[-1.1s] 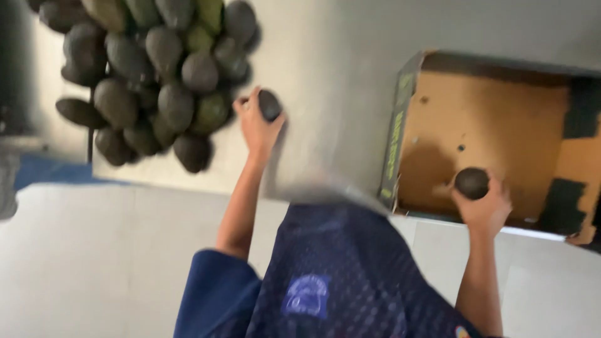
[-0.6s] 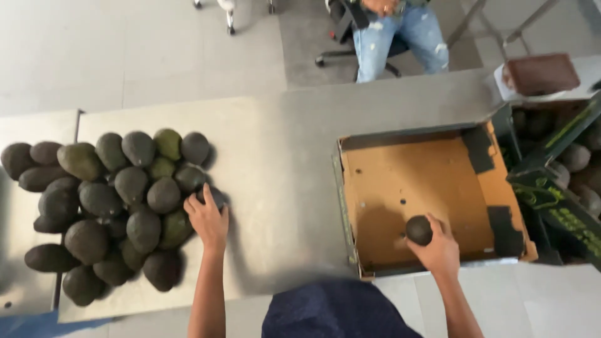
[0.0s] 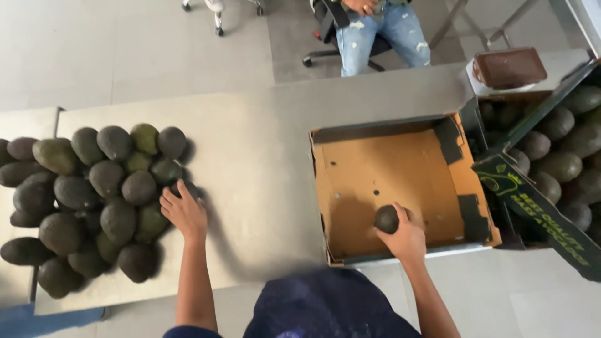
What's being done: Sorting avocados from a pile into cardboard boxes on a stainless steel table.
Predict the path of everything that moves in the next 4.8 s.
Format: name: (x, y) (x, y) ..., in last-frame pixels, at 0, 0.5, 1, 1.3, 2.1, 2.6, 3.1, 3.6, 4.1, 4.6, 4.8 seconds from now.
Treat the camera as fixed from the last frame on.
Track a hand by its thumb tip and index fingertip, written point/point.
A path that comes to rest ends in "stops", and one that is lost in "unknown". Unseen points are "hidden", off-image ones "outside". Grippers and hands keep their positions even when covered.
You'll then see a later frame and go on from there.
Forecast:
dark avocado: (187, 192) (182, 204) stops
dark avocado: (387, 219) (384, 220) (340, 223) (298, 222) (160, 155) (141, 151) (143, 150) (147, 159) stops
left hand: (199, 201)/(179, 181) (314, 213)/(303, 203) (328, 219)/(336, 209) (288, 219)/(299, 211) (181, 156)/(143, 143) (162, 157)/(127, 143) (164, 158)/(129, 140) (321, 218)/(298, 198) (335, 226)/(312, 203) stops
right hand: (377, 228)/(395, 202) (372, 229)/(390, 201) (334, 240)/(350, 207) (339, 245)/(345, 220) (357, 231)/(359, 232) (360, 239)/(362, 240) (353, 241)/(355, 241) (351, 241)/(354, 243) (392, 237)/(396, 232) outside outside

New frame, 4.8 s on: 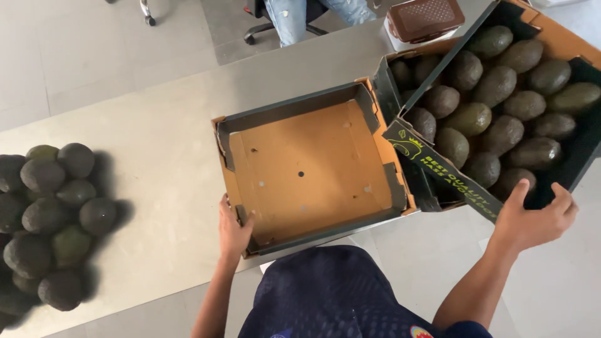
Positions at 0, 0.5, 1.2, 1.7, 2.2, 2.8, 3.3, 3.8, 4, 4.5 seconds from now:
empty cardboard box: (311, 167) (309, 167) (310, 168) (310, 169) (293, 165) (307, 167) (301, 167) (295, 168) stops
cardboard box of avocados: (500, 108) (497, 105) (496, 106) (498, 108) (489, 102) (494, 121) (491, 128) (477, 142) (474, 142) (491, 124)
left hand: (252, 212)/(226, 194) (249, 213)/(226, 195) (250, 214)/(228, 198) (249, 216)/(227, 199) (236, 212)/(214, 198) (246, 210)/(226, 192) (245, 212)/(224, 195) (238, 214)/(217, 199) (239, 218)/(221, 209) (234, 217)/(228, 215)
right hand: (521, 195)/(545, 191) (542, 194)/(567, 194) (551, 193)/(545, 189) (557, 195)/(540, 176) (541, 188)/(520, 166) (537, 209)/(523, 179) (540, 204)/(517, 182) (531, 212)/(499, 192) (529, 210)/(501, 188) (538, 205)/(510, 188)

